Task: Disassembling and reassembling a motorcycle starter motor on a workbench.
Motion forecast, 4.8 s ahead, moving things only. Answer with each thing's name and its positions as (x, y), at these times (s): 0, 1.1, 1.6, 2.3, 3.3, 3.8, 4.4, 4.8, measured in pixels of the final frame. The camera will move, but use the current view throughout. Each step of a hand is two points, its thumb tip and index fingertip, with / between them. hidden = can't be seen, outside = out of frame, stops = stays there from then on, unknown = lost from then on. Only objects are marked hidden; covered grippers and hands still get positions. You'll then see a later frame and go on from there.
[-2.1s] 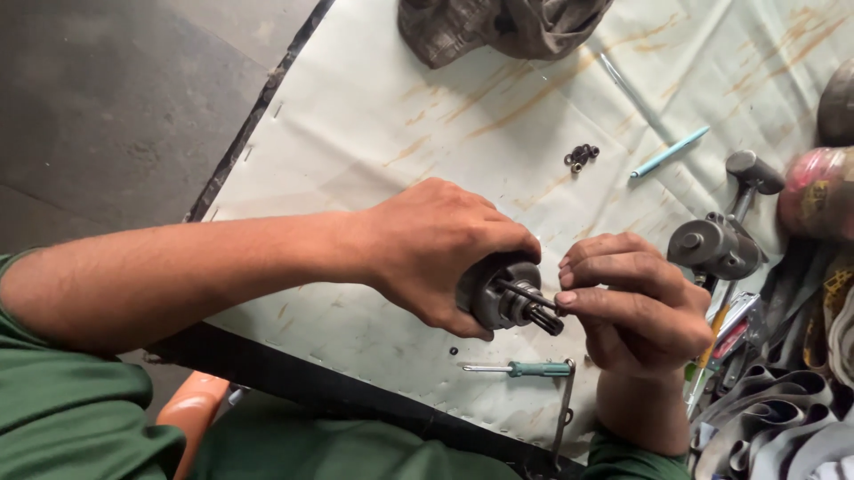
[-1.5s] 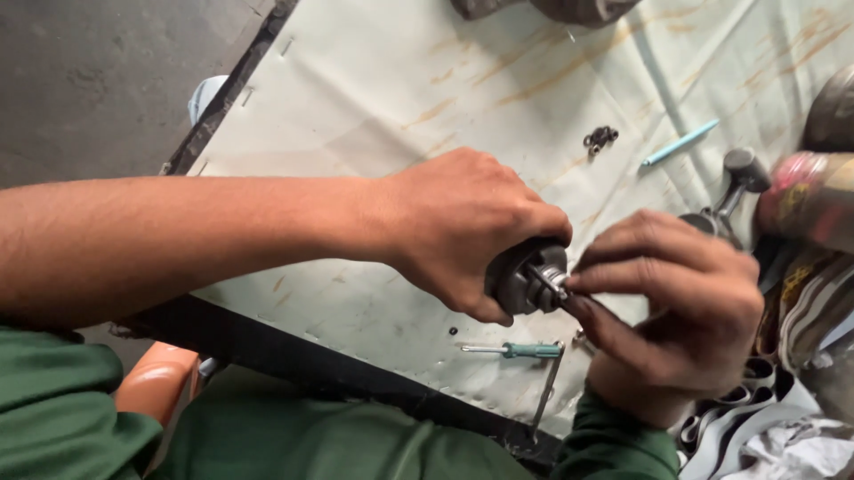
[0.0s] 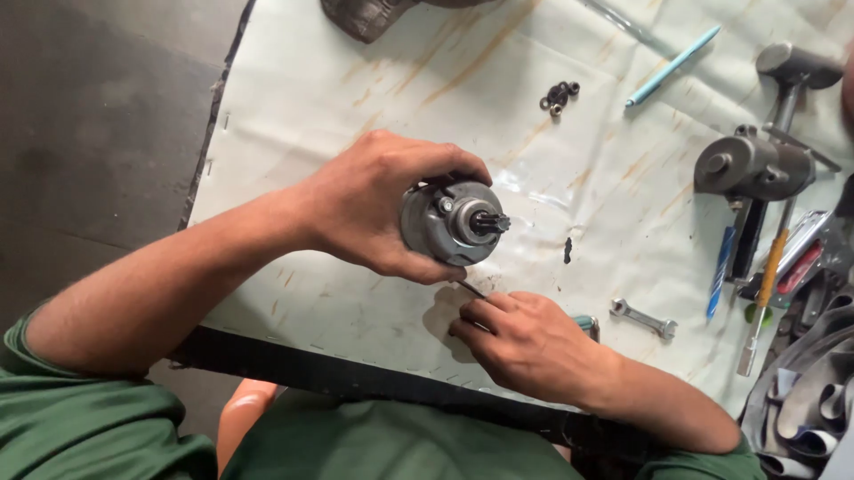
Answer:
starter motor with splined shaft: (451, 221) (450, 217) (463, 221) (465, 196) (469, 205) (470, 219) (475, 245) (478, 245)
long through bolt: (474, 291) hidden (520, 248) (500, 240) (497, 246) (487, 249) (521, 260) (511, 278)
left hand: (449, 269)/(482, 181) (451, 268)/(481, 178) (488, 278)/(523, 192) (483, 256)/(485, 227) (475, 312)/(490, 277) (476, 324)/(487, 295) (481, 327)/(500, 306) (483, 320)/(503, 298)
right hand: (482, 348)/(454, 327) (504, 347)/(501, 337) (531, 282)/(528, 265) (556, 241)/(538, 217) (502, 224)/(498, 219) (502, 229)/(500, 222) (555, 245)/(557, 229) (522, 289)/(530, 278)

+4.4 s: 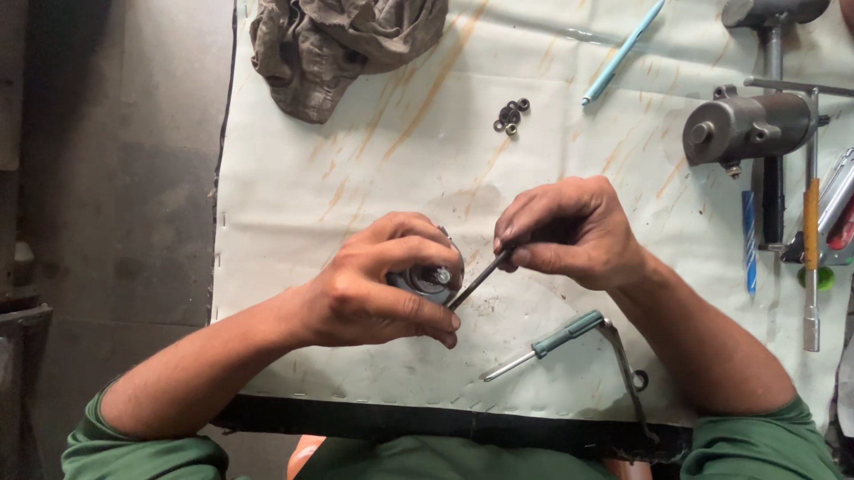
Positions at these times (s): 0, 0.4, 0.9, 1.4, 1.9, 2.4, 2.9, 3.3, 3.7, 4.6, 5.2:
long through bolt: (479, 279) (467, 299) (489, 275) (479, 282) (459, 273) (467, 268) (465, 257) (466, 263) (461, 257) (465, 262) (459, 258)
left hand: (449, 350)/(454, 328) (451, 342)/(456, 320) (450, 322)/(408, 254) (450, 330)/(431, 222) (448, 329)/(430, 225) (416, 312)/(412, 256) (423, 304)/(400, 246) (392, 286)/(400, 256) (391, 254)/(404, 241) (390, 247)/(385, 235) (389, 255)/(388, 226)
right hand: (518, 257)/(513, 242) (484, 307)/(482, 296) (496, 294)/(498, 272) (496, 277)/(512, 270) (477, 292)/(466, 277) (455, 293)/(465, 275) (446, 289)/(464, 260) (447, 293)/(466, 267) (450, 288)/(460, 259) (435, 304)/(471, 246) (436, 296)/(460, 249)

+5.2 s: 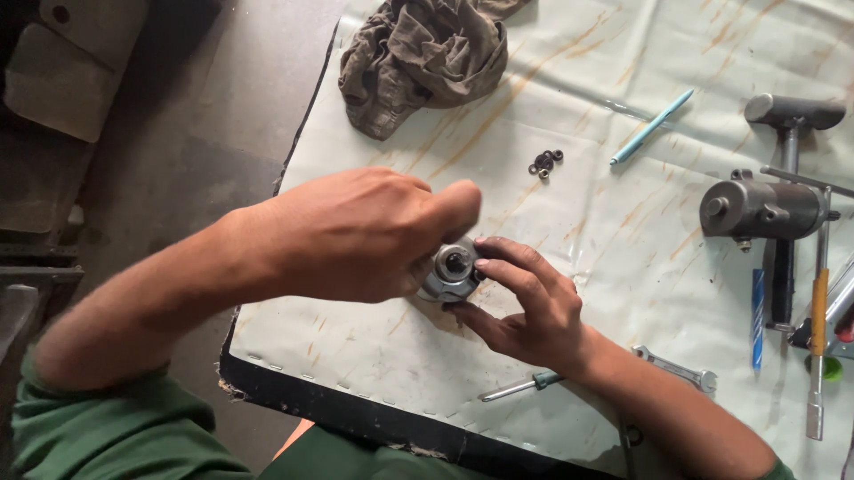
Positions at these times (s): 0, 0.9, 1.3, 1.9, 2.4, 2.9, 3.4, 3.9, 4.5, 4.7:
starter motor with splined shaft: (450, 271) (444, 273) (442, 283) (435, 284) (441, 273) (443, 278) (447, 290) stops
long through bolt: hidden (437, 254) (438, 264) (432, 265) (418, 266) hidden hidden hidden hidden hidden
long through bolt: (478, 273) (483, 291) (481, 305) hidden hidden hidden hidden hidden hidden hidden
left hand: (423, 254)/(430, 225) (439, 315)/(460, 235) (441, 328)/(455, 243) (443, 319)/(457, 240) (459, 309)/(449, 236) (464, 312)/(446, 250) (457, 329)/(456, 262) (460, 332)/(452, 266) (460, 327)/(450, 256) (457, 325)/(449, 257)
right hand: (449, 309)/(483, 261) (427, 298)/(482, 245) (445, 324)/(469, 221) (437, 299)/(434, 265) (433, 282)/(423, 263) (431, 278)/(425, 259) (443, 273)/(442, 260) (435, 285)/(442, 272) (432, 267)/(450, 261) (432, 294)/(428, 273)

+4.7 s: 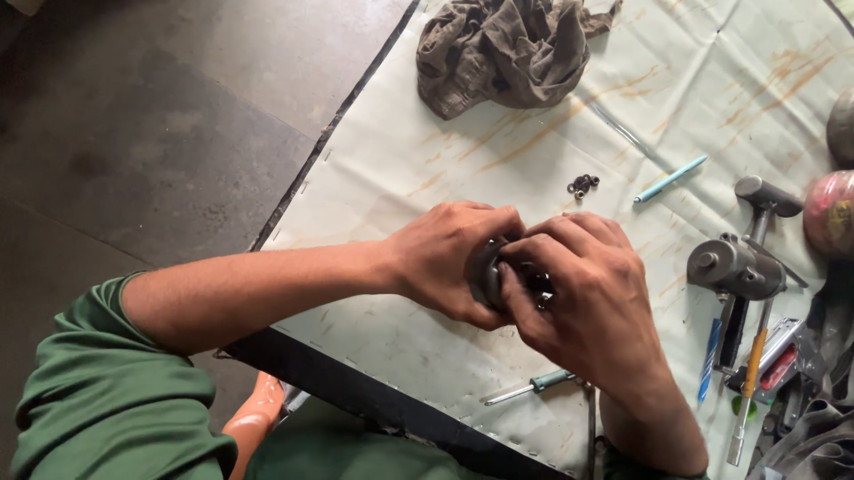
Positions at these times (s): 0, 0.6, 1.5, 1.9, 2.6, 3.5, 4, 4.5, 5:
starter motor with splined shaft: (496, 273) (504, 264) (506, 270) (505, 269) (485, 235) (471, 252) (489, 292) (491, 299) (491, 300)
long through bolt: hidden (497, 243) (493, 260) (493, 256) (467, 213) (469, 209) (501, 260) (505, 273) (506, 271)
long through bolt: hidden (541, 283) (544, 280) (544, 279) (514, 241) (499, 244) (523, 308) (524, 323) (524, 322)
small open-ended wrench: hidden hidden hidden hidden hidden (572, 297) (601, 304) (580, 316) (579, 315)
left hand: (506, 311)/(512, 243) (508, 306)/(516, 233) (510, 313)/(531, 243) (511, 313)/(529, 243) (495, 279)/(510, 213) (488, 275)/(492, 241) (506, 330)/(507, 299) (504, 340)/(503, 312) (505, 338)/(499, 311)
right hand: (507, 276)/(510, 255) (595, 265)/(601, 245) (544, 295)/(555, 274) (551, 300)/(553, 271) (597, 330)/(603, 309) (581, 314)/(563, 298) (590, 306)/(601, 294) (570, 317)/(575, 303) (565, 318)/(571, 307)

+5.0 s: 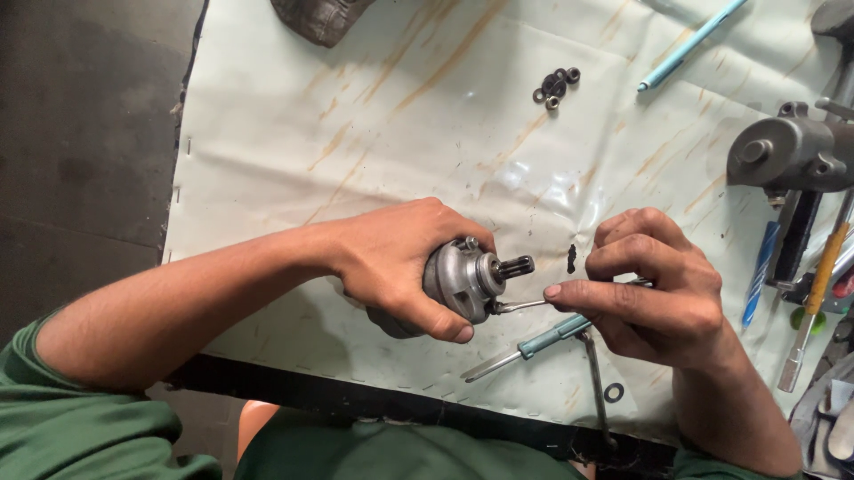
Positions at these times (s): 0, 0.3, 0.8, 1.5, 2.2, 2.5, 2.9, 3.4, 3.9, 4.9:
long through bolt: (468, 244) (468, 244) (468, 244) (469, 247) (465, 249) (468, 252) (467, 255) (454, 252) (433, 256) (425, 257)
small open-ended wrench: (567, 296) (567, 291) (569, 298) (566, 307) (559, 318) (559, 315) (550, 302) (529, 300) (549, 292) (518, 325)
left hand: (457, 340)/(471, 290) (453, 340)/(472, 289) (454, 339)/(468, 290) (458, 342)/(466, 293) (454, 342)/(455, 296) (459, 343)/(457, 295) (459, 345)/(457, 296) (456, 347)/(465, 288) (454, 334)/(485, 264) (462, 314)/(483, 250)
right hand: (552, 297)/(551, 289) (555, 292)/(548, 282) (552, 299)/(549, 293) (574, 302)/(550, 293) (553, 323)/(535, 308) (540, 314)/(545, 295) (539, 300)/(549, 298) (527, 288)/(527, 312) (541, 304)/(534, 281) (513, 348)/(521, 307)

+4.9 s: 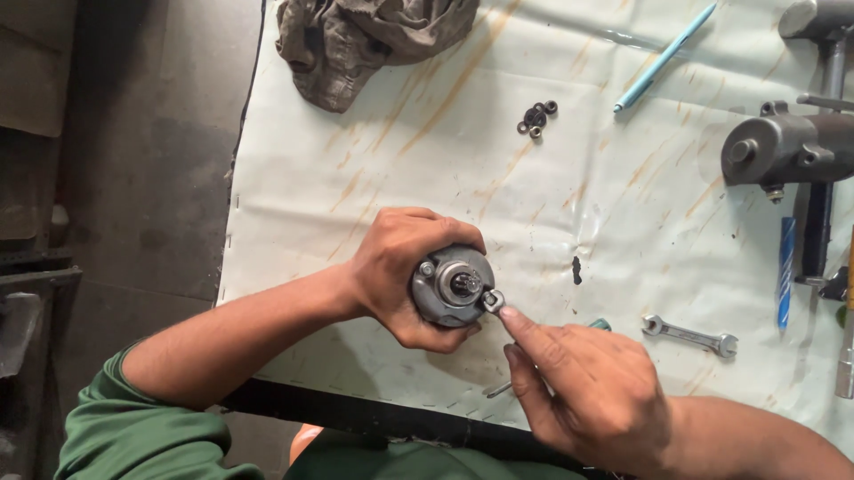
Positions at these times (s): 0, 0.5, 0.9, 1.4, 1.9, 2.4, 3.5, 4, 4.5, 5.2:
long through bolt: (426, 268) (431, 275) (431, 275) (433, 282) (432, 283) (436, 290) (439, 288) (435, 293) (431, 291) (425, 284)
small open-ended wrench: (511, 324) (535, 405) (538, 294) (537, 293) (506, 378) (549, 303) (500, 401) (546, 299) (537, 310) (510, 337)
left hand: (465, 318)/(477, 257) (470, 330)/(481, 257) (455, 333)/(478, 259) (462, 335)/(481, 263) (466, 330)/(474, 258) (466, 336)/(474, 262) (470, 333)/(477, 255) (468, 332)/(478, 262) (475, 337)/(483, 254) (463, 338)/(476, 263)
right hand: (512, 348)/(508, 306) (540, 405)/(535, 366) (553, 307)/(529, 293) (532, 301)/(513, 294) (504, 353)/(501, 351) (536, 317)/(521, 295) (502, 372)/(492, 379) (518, 313)/(508, 303) (536, 335)/(527, 327) (501, 310)/(494, 294)

